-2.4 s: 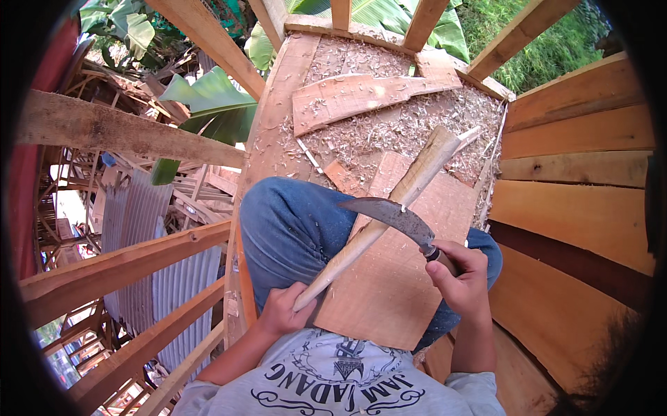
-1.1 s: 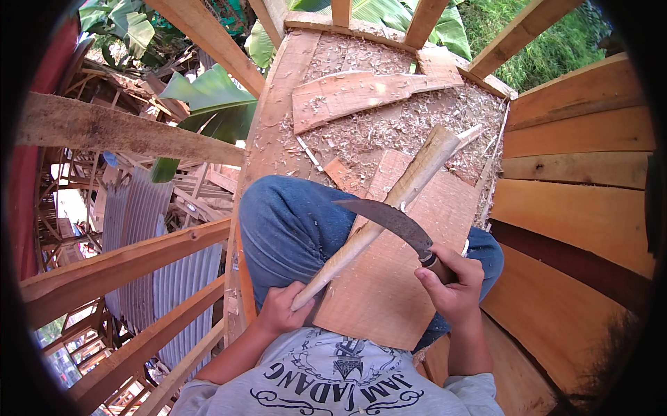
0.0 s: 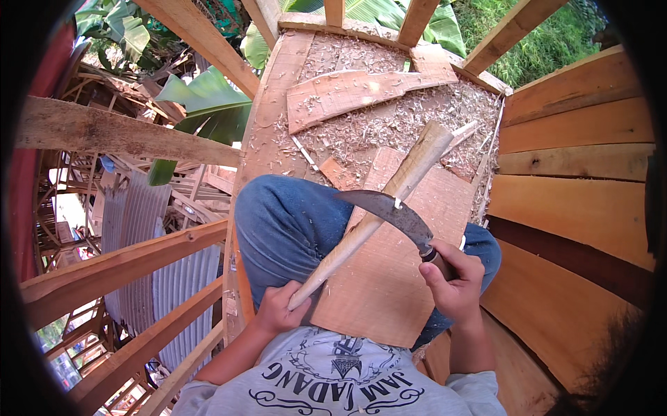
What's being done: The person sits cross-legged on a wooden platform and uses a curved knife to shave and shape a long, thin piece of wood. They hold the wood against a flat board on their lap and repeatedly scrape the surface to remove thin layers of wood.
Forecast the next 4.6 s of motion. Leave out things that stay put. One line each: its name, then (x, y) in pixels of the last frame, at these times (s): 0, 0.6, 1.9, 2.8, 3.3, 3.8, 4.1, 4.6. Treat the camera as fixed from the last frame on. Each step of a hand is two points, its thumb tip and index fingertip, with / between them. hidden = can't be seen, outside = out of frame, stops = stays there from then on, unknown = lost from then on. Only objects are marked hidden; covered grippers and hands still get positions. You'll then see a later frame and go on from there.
curved knife: (405, 218) (406, 219) (398, 225) (373, 248) (401, 218) (394, 224) (363, 254) (364, 255)
right hand: (418, 268)/(424, 249) (416, 272)/(415, 255) (406, 274)/(411, 252) (396, 287)/(394, 267) (409, 274)/(410, 253) (405, 277)/(404, 256) (409, 270)/(409, 250) (403, 274)/(401, 254)

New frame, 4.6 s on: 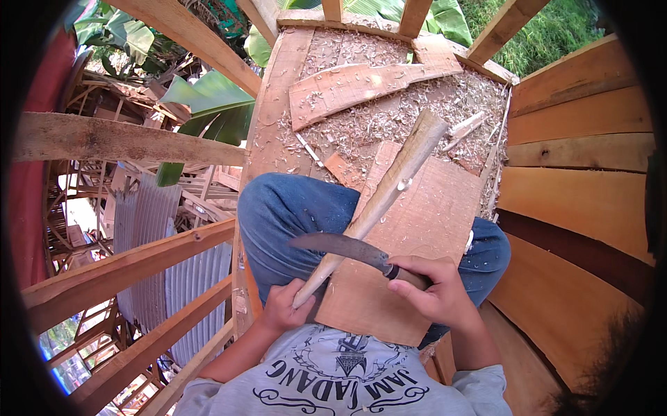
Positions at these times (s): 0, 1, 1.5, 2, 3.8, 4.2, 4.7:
curved knife: (365, 253) (365, 251) (413, 202) (415, 205) (419, 202) (417, 202) (414, 204)
long wooden stick: (371, 213) (374, 212) (381, 214) (384, 218) (377, 216) stops
right hand: (405, 271)/(403, 251) (404, 269)/(402, 248) (424, 251)/(433, 227) (416, 250)/(434, 230) (431, 251)/(438, 230) (422, 245)/(436, 222) (423, 258)/(427, 233)

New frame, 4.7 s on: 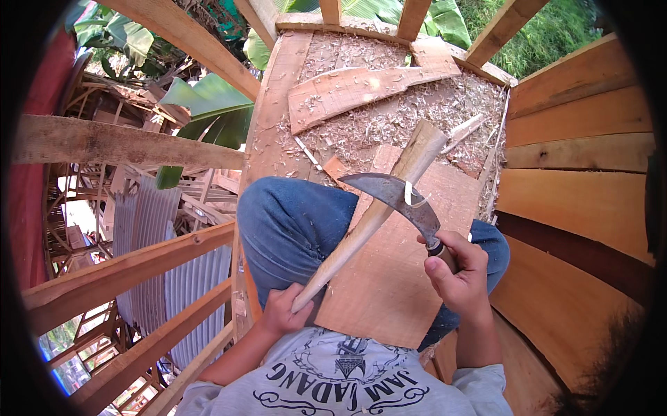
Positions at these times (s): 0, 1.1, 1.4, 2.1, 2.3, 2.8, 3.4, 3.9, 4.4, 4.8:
curved knife: (414, 207) (375, 238) (433, 195) (418, 209) (366, 259) (419, 201) (418, 206) (372, 253) (423, 196) (356, 276)
right hand: (422, 261)/(426, 236) (397, 276)/(400, 253) (456, 243)/(458, 221) (428, 262)/(434, 238) (392, 290)/(391, 267) (426, 257)/(432, 233) (427, 254)/(441, 232) (401, 279)/(400, 263) (429, 243)/(445, 221) (389, 298)/(383, 280)

